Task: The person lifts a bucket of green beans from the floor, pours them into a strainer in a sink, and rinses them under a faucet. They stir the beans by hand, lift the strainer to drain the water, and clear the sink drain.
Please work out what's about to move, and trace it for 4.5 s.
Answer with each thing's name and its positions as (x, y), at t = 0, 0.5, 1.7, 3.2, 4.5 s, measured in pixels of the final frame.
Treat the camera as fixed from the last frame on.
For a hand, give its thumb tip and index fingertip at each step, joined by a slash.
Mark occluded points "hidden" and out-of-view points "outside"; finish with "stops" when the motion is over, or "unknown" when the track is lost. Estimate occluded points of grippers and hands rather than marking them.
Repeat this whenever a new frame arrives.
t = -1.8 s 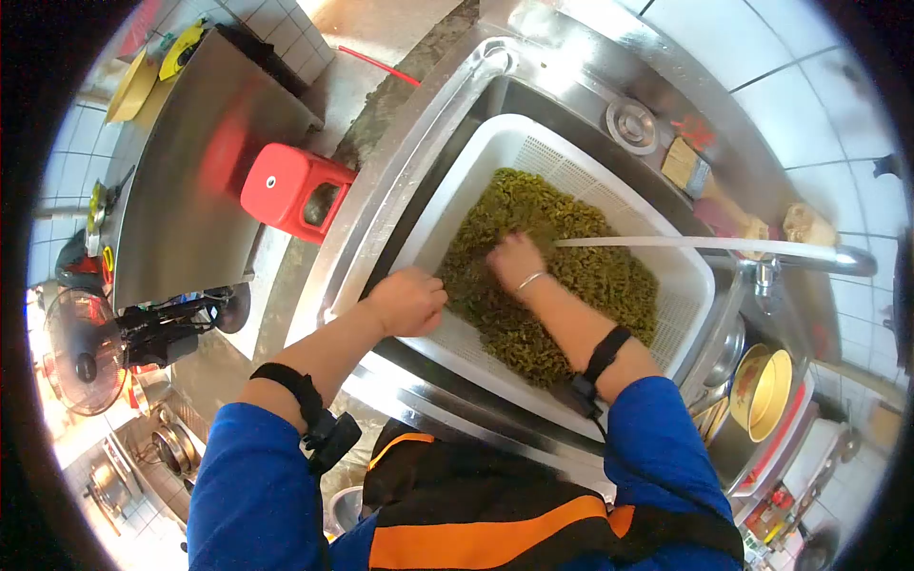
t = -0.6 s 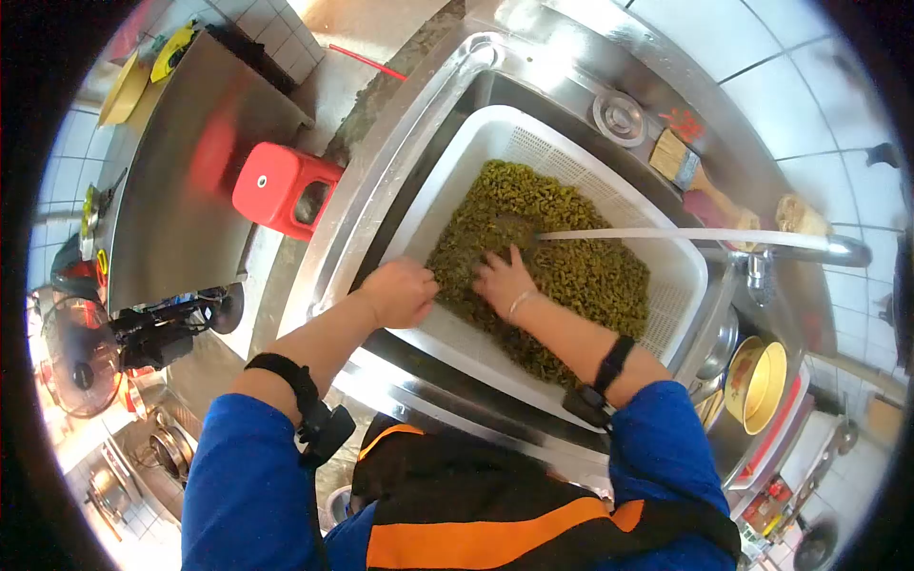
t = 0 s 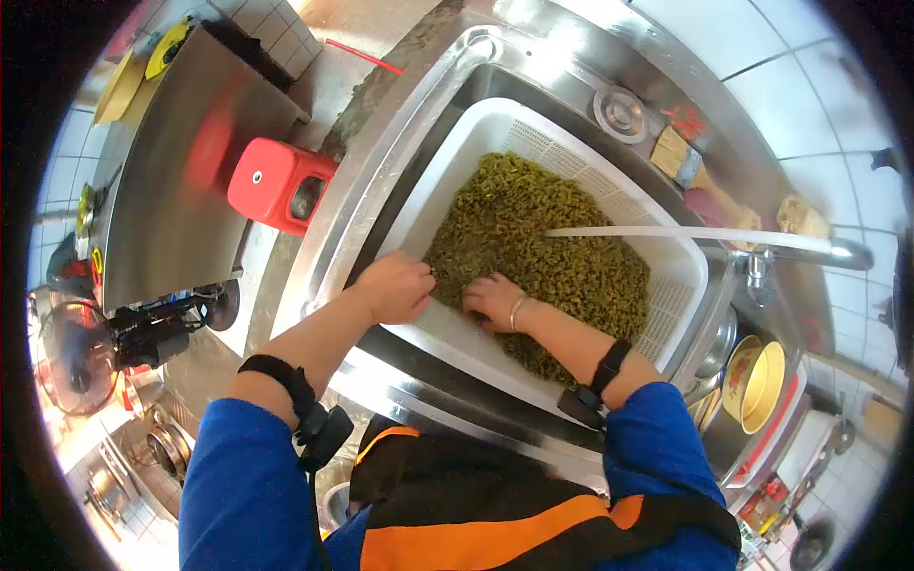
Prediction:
right hand: (482, 313)/(469, 309) (501, 274)/(498, 270) (567, 325)/(558, 308) (548, 335)/(543, 328) (571, 288)/(557, 294)

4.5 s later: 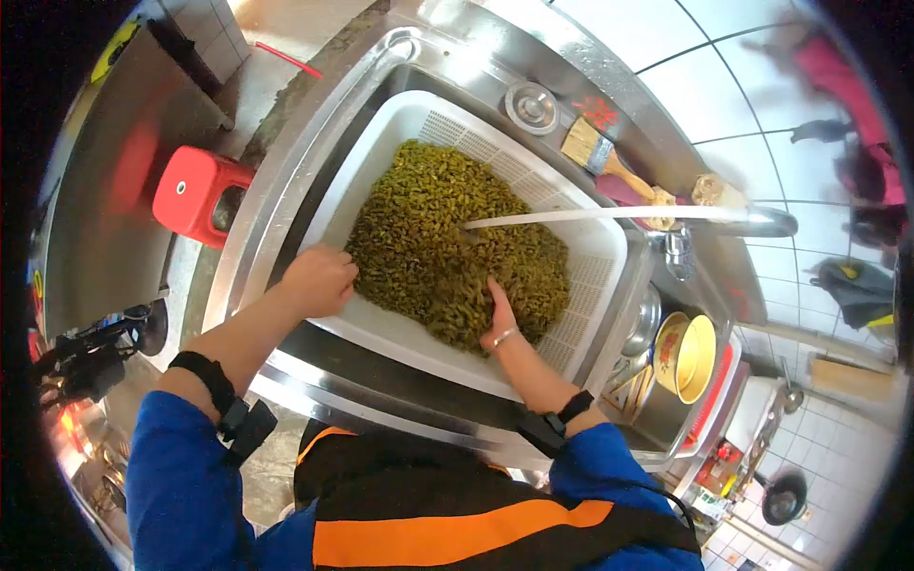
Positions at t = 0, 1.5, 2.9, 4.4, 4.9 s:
white plastic strainer basket: (461, 244) (462, 247) (485, 256) stops
pile of chopped green beans: (457, 246) (452, 245) (461, 245) (486, 258) (458, 248)
right hand: (487, 278)/(474, 286) (525, 233)/(498, 229) (547, 272)/(542, 292) (480, 209)/(511, 199) (495, 306)/(496, 301)

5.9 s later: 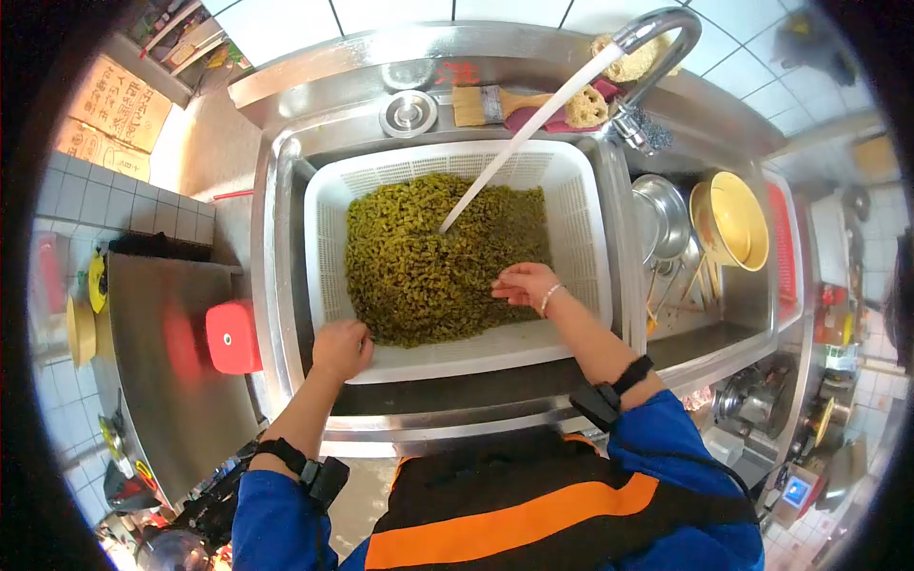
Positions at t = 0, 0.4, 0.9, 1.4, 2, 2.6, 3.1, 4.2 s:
right hand: (503, 276)/(501, 278) (494, 306)/(482, 301) (513, 397)/(509, 393) (524, 279)/(526, 269) (466, 219)/(477, 237) (521, 255)/(541, 247) (468, 269)/(469, 275) (412, 243)/(419, 239)

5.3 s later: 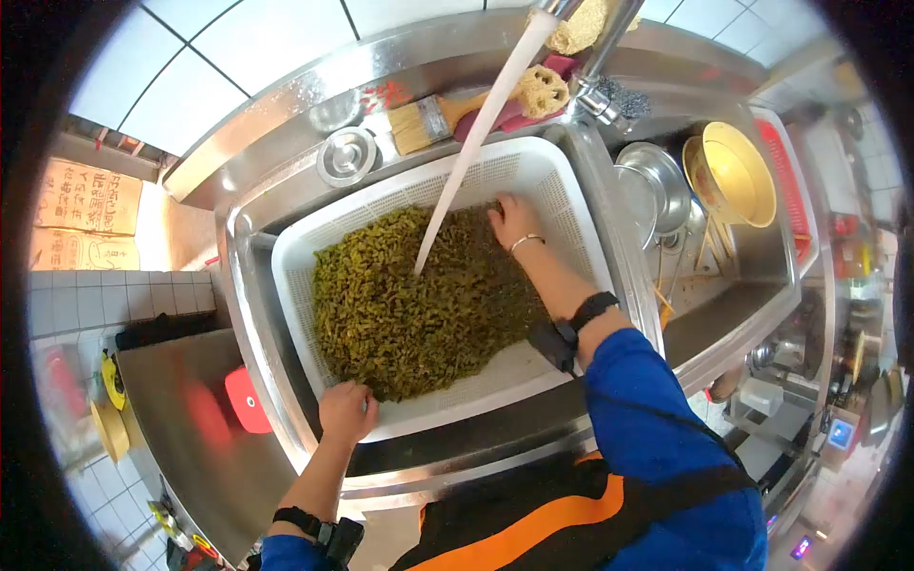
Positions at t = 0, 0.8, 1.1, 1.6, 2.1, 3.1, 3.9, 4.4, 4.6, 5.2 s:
pile of chopped green beans: (421, 300) (422, 300) (423, 300) (417, 300) (428, 298) (405, 308) (420, 303) (420, 303) (423, 302) (411, 316)
right hand: (487, 213)/(495, 203) (503, 276)/(518, 249) (464, 299)/(486, 291) (467, 202)/(474, 202) (395, 298)/(392, 270) (356, 308)/(365, 269) (445, 287)/(431, 261) (360, 358)/(360, 338) (407, 371)/(407, 344) (446, 317)/(435, 298)

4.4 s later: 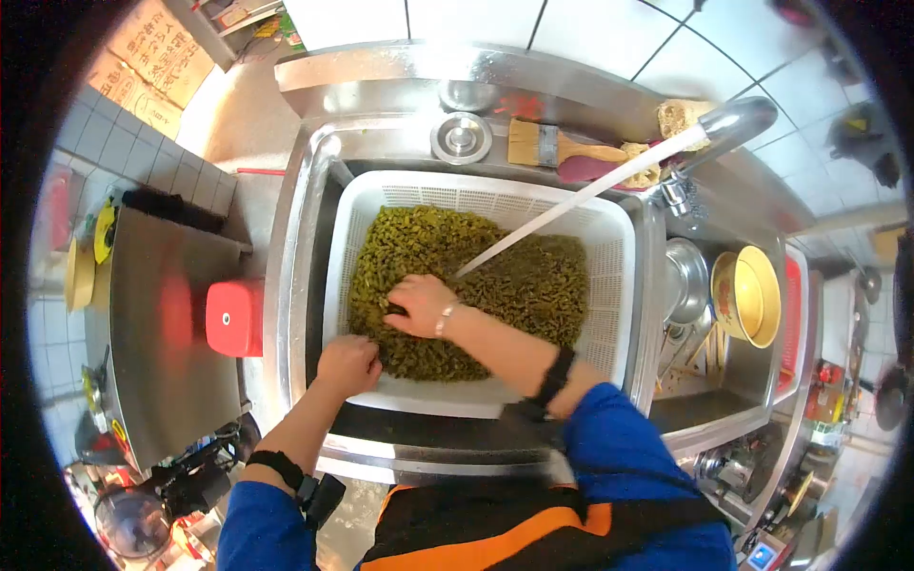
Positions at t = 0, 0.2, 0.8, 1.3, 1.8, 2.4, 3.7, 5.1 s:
pile of chopped green beans: (463, 295) (462, 296) (452, 303) (459, 303) (444, 312) (459, 308) (479, 308) (481, 310)
left hand: (374, 363)/(366, 360) (374, 361)/(367, 359) (380, 360)/(372, 358) (380, 318)/(385, 331) (510, 334)/(492, 293) (392, 335)/(392, 340) (468, 237)/(484, 235) (356, 332)/(318, 310)
right hand: (388, 321)/(393, 304) (423, 352)/(429, 328) (487, 317)/(481, 296) (457, 329)/(453, 304) (452, 283)/(443, 272) (477, 375)/(456, 356) (465, 241)/(463, 242) (597, 372)/(620, 338)

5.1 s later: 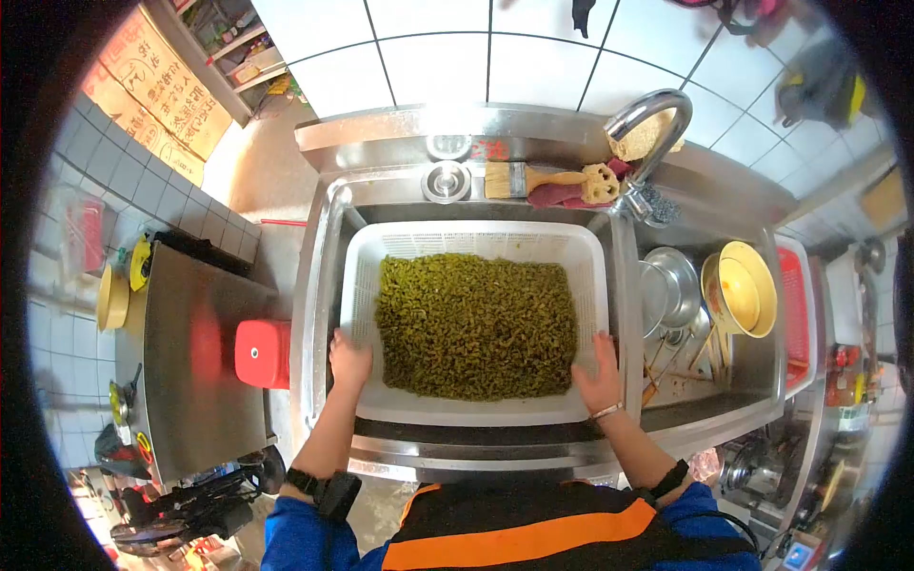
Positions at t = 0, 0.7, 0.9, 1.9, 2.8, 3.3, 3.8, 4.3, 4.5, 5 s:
white plastic strainer basket: (476, 324) (476, 319) (475, 321) (472, 355) (638, 347) (628, 339) (634, 315) (662, 325) (664, 328) (663, 332)
pile of chopped green beans: (476, 327) (478, 322) (481, 325) (475, 366) (645, 372) (634, 362) (623, 333) (662, 345) stops
left hand: (368, 347)/(336, 330) (371, 309)/(335, 300) (359, 307)/(351, 306) (291, 381)/(289, 360) (531, 320)/(528, 305) (544, 330)/(521, 309) (448, 393)/(444, 386) (487, 389)/(495, 378) (522, 390)/(530, 381) (494, 408)/(497, 406)
right hand: (579, 370)/(598, 337) (581, 404)/(592, 389) (592, 406)/(593, 392) (655, 425)/(662, 405) (755, 433)/(756, 425) (756, 368)/(763, 360) (757, 391)/(761, 381) stops

